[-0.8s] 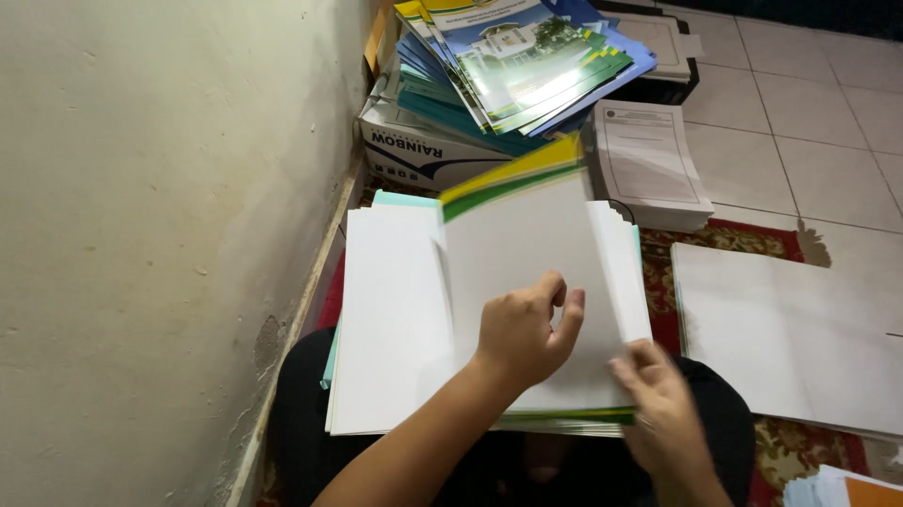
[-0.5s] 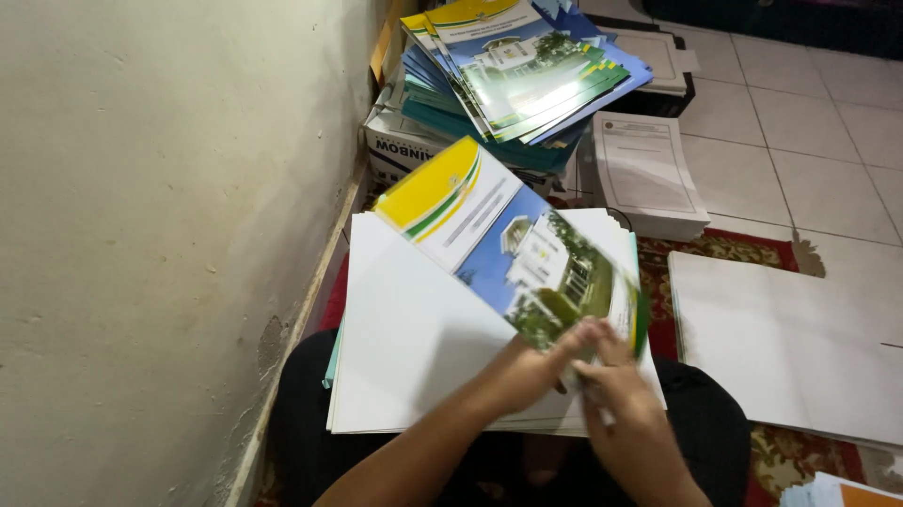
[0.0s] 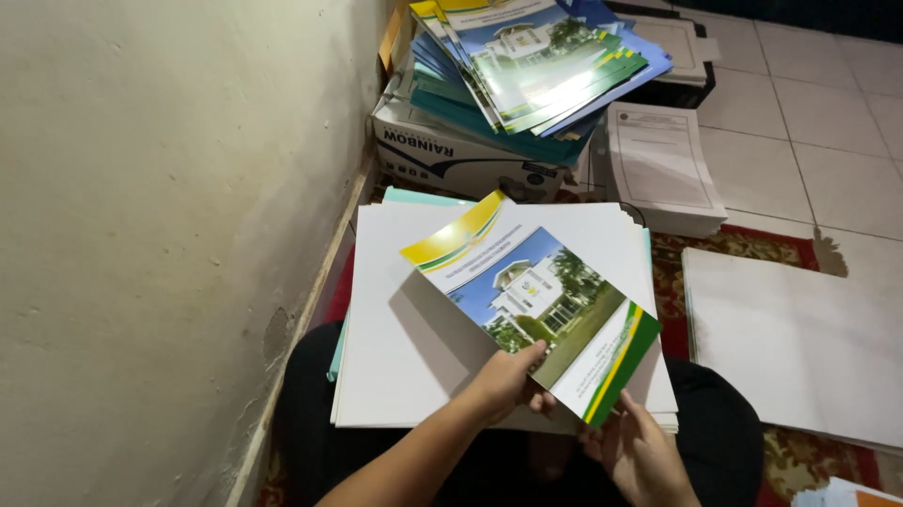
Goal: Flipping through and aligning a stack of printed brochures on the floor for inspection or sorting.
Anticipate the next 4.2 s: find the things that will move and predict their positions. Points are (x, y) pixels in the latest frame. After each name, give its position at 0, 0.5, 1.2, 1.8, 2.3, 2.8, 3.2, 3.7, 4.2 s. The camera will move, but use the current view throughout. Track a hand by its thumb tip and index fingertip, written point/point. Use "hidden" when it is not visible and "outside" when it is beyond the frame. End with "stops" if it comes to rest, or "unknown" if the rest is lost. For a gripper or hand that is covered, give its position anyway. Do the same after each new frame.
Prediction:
green and yellow printed brochure: (533, 303) (596, 279) (546, 57) (514, 43) stops
stack of unfolded brochure sheets: (444, 338) (444, 338) (444, 338) (506, 282) (483, 314) (484, 390) (517, 393) (554, 357) (536, 303)
left hand: (547, 343)/(547, 376) (427, 253)/(447, 263) (483, 222)/(489, 219) (444, 257)/(433, 233) (352, 292)/(350, 303) (323, 330)/(306, 353) (347, 325)/(340, 323) (369, 304)/(364, 307) (357, 285)/(355, 288)
right hand: (621, 389)/(596, 377) (633, 383)/(629, 404) (565, 91)/(556, 106) (654, 302)/(665, 300) (660, 313)/(648, 303) (700, 346)/(675, 330) (692, 346)/(676, 330) (672, 328)/(658, 316) (622, 295)/(611, 288)

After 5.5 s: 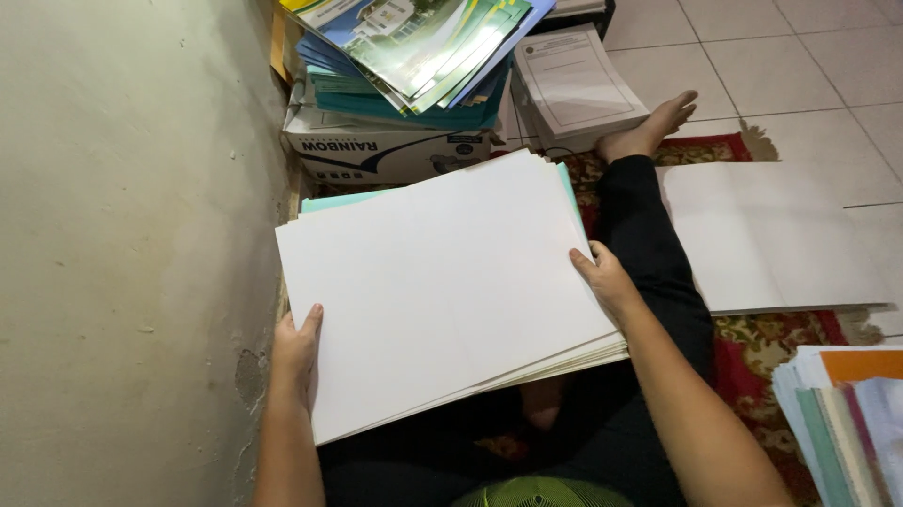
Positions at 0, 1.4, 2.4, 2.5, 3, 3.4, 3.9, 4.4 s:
green and yellow printed brochure: hidden hidden (448, 287) (448, 288) (444, 288) (439, 275) (467, 293) (406, 326)
left hand: (316, 304)/(312, 311) (309, 302)/(296, 305) (304, 308)/(292, 298) (302, 309)/(291, 298) (288, 310)/(285, 306) (272, 323)/(260, 322) (399, 304)/(400, 301) (295, 307)/(345, 295)
right hand: (568, 247)/(570, 249) (575, 255)/(578, 252) (565, 309)/(591, 284) (567, 309)/(593, 281) (581, 315)/(598, 282) (597, 299)/(613, 273) (628, 273)/(618, 250) (525, 364)/(504, 348)

